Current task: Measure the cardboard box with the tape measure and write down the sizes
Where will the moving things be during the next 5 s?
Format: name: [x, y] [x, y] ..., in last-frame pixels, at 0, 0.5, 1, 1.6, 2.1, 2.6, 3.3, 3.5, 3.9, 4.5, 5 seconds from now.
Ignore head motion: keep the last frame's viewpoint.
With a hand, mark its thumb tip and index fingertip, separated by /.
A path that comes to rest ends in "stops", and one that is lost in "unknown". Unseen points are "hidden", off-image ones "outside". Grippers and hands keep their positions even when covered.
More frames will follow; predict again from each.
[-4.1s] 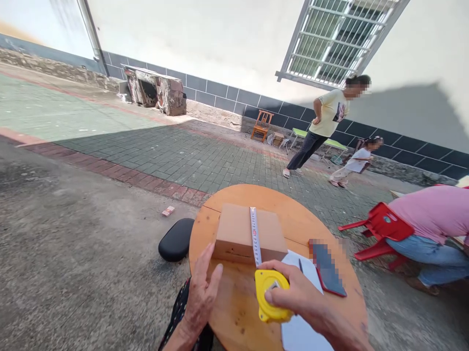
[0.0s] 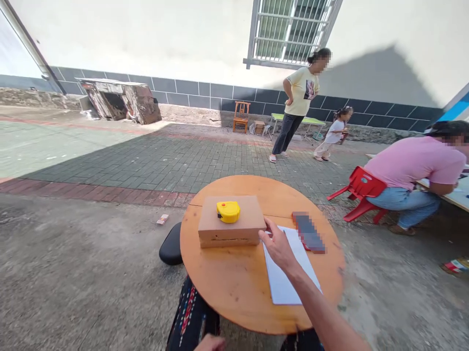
black pen: [289, 248] [289, 248] [317, 273] [387, 318] [391, 326] [372, 303] [302, 247] [297, 242] [294, 240] stops
right hand: [261, 231]/[258, 218] [297, 248]/[297, 254] [318, 260]/[306, 251] [386, 314]/[366, 307] [399, 321]/[373, 316] [358, 285]/[341, 285] [289, 240]/[287, 243] [284, 236]/[281, 239] [281, 235]/[279, 239] stops

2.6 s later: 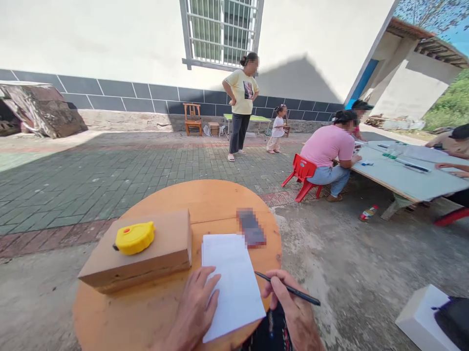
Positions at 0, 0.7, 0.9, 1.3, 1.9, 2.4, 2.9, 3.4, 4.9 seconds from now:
black pen: [287, 288] [235, 246] [231, 242] [230, 240] [227, 241] [227, 242] [226, 242] [228, 241] [230, 240]
left hand: [214, 285]/[222, 276] [210, 272]/[217, 270] [212, 272]/[217, 268] [214, 270]/[218, 261] stops
right hand: [275, 274]/[266, 278] [222, 243]/[223, 246] [220, 240]/[219, 243] [219, 239]/[218, 244] [218, 240]/[216, 244] [217, 240]/[216, 245] [217, 241]/[215, 246] [218, 240]/[217, 244] [220, 239]/[219, 244]

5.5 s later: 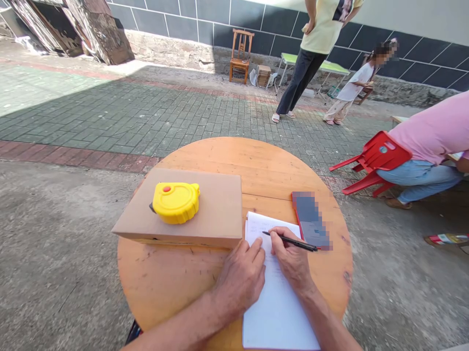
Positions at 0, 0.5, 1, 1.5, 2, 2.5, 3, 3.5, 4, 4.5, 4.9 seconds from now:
black pen: [290, 240] [289, 240] [290, 240] [292, 241] [291, 240] [295, 240] [293, 240] [293, 240] [302, 238] [278, 254] [279, 254]
right hand: [273, 232]/[269, 236] [273, 232]/[269, 236] [273, 233]/[269, 237] [275, 232]/[271, 236] [274, 232]/[270, 236] [278, 231]/[274, 235] [277, 231]/[272, 235] [276, 231]/[273, 236] [284, 226]/[281, 223] [291, 254]/[272, 241] [315, 284]/[304, 266]

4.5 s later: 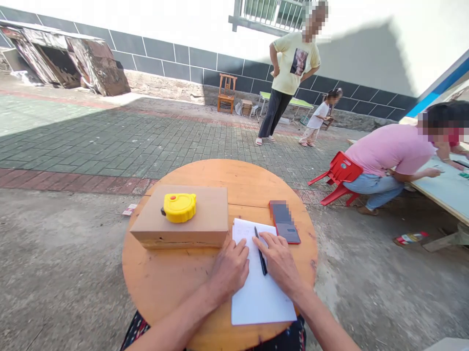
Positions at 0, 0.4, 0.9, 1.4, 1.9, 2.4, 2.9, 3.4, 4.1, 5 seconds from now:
black pen: [260, 251] [261, 251] [261, 251] [261, 251] [283, 256] [288, 259] stops
smartphone in red case: [284, 221] [284, 221] [284, 221] [284, 221] [284, 221] [284, 221] [282, 210] [287, 213] outside outside
left hand: [245, 261]/[250, 254] [245, 261]/[250, 258] [245, 261]/[250, 258] [244, 261]/[250, 258] [245, 261]/[250, 257] [245, 261]/[251, 257] [244, 260]/[249, 254] [247, 261]/[251, 253] [267, 347]/[300, 330] outside/[308, 350]
right hand: [269, 248]/[254, 239] [289, 271]/[281, 259] [284, 266]/[280, 252] [285, 250]/[282, 240] [286, 260]/[279, 250] [296, 260]/[289, 256] [283, 220]/[290, 212] [287, 215]/[295, 204] outside/[329, 343] outside

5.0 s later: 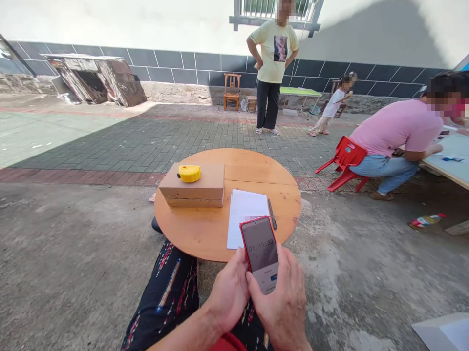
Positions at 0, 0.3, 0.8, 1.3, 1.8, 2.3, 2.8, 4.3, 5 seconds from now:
smartphone in red case: [261, 254] [262, 253] [258, 252] [260, 262] [262, 266] [261, 268] [260, 267] [259, 257] [259, 268]
right hand: [252, 268]/[279, 244] [253, 268]/[281, 244] [247, 268]/[275, 244] [288, 283]/[279, 274] [288, 283]/[280, 267] [281, 279]/[276, 262] [280, 279]/[275, 263] unknown

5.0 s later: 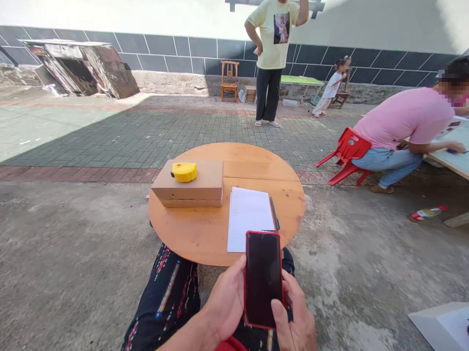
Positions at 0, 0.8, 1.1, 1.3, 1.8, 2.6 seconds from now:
right hand: [277, 298]/[279, 273] [291, 302]/[283, 274] [280, 307]/[281, 276] [283, 309]/[284, 276] [302, 309]/[287, 285] [285, 319]/[274, 297]

